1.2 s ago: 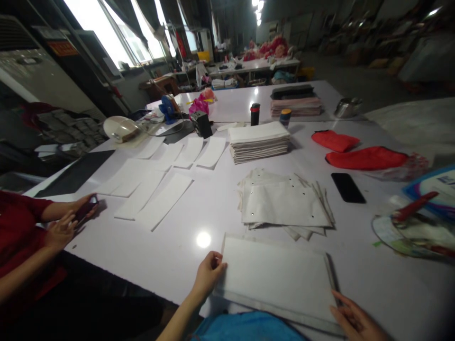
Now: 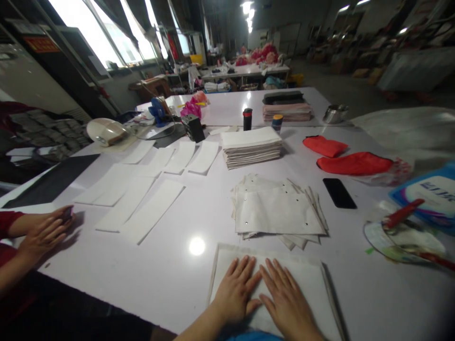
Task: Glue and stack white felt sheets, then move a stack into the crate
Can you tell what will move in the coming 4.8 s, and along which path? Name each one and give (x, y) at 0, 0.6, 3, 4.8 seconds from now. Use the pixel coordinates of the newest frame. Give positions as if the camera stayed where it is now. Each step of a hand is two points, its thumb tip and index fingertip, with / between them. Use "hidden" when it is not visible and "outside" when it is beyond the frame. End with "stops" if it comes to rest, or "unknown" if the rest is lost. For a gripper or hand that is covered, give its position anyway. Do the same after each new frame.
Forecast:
white felt sheet: (154, 210) (154, 210) (147, 210) (272, 291)
left hand: (262, 306)/(263, 271) (247, 292)/(246, 259) (123, 245)/(130, 241) (217, 258)/(213, 256)
right hand: (266, 292)/(262, 268) (288, 291)/(288, 265) unknown

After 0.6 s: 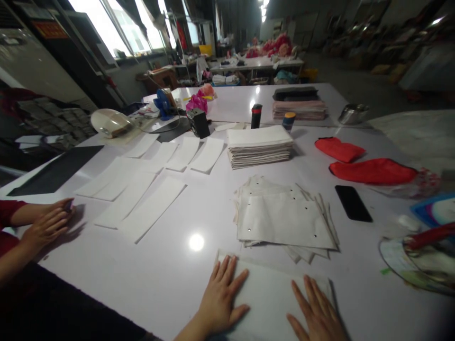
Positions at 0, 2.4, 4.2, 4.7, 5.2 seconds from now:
white felt sheet: (153, 208) (145, 209) (278, 323) (281, 326) (272, 321)
left hand: (247, 308)/(248, 271) (120, 244)/(128, 239) (217, 269)/(213, 264) (221, 267)/(215, 264) (218, 267)/(214, 265)

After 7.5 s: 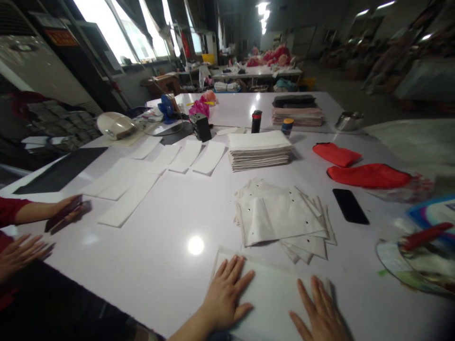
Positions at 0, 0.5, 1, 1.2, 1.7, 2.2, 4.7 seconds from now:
left hand: (251, 309)/(253, 272) (251, 311)/(252, 272) (251, 308)/(255, 271) (244, 253)/(246, 239) (243, 226)/(241, 224) (237, 204)/(241, 208) (111, 236)/(113, 231)

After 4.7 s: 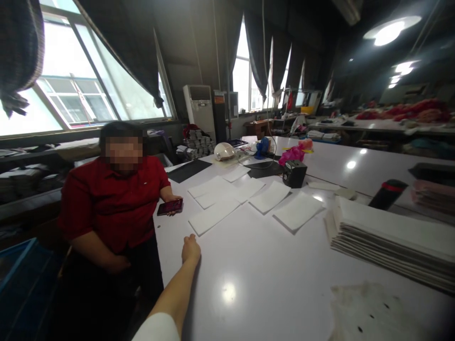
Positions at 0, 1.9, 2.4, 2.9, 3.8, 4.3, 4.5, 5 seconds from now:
white felt sheet: (215, 214) hidden outside outside outside outside outside outside
left hand: (194, 243)/(195, 238) outside outside outside outside outside outside outside

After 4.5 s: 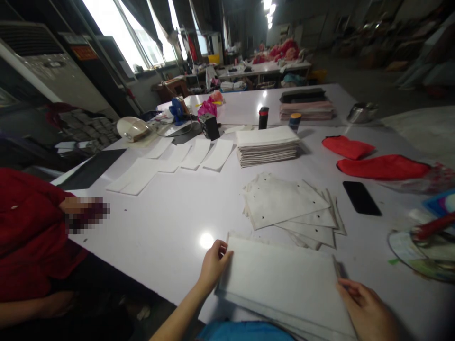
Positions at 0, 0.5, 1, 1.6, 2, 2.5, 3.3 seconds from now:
white felt sheet: (281, 284) (281, 283) (279, 285) (276, 274) stops
left hand: (230, 251)/(227, 249) (230, 251)/(230, 245) (268, 284)/(270, 259) (261, 282)/(264, 253) (258, 278)/(260, 250) (258, 278)/(261, 250) (246, 204)/(245, 204)
right hand: (341, 286)/(341, 283) (340, 285)/(339, 283) (341, 284)/(339, 280) (292, 286)/(294, 259) (305, 285)/(309, 261) (286, 278)/(284, 252) (325, 199)/(321, 196)

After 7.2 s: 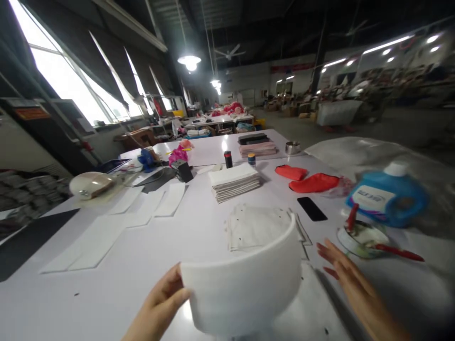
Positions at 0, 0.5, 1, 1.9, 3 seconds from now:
white felt sheet: (245, 287) (273, 311) (274, 307) (274, 305) (274, 304)
left hand: (190, 286)/(196, 279) (221, 299)/(218, 306) (223, 304)/(219, 297) (225, 300)/(219, 298) (223, 300)/(221, 282)

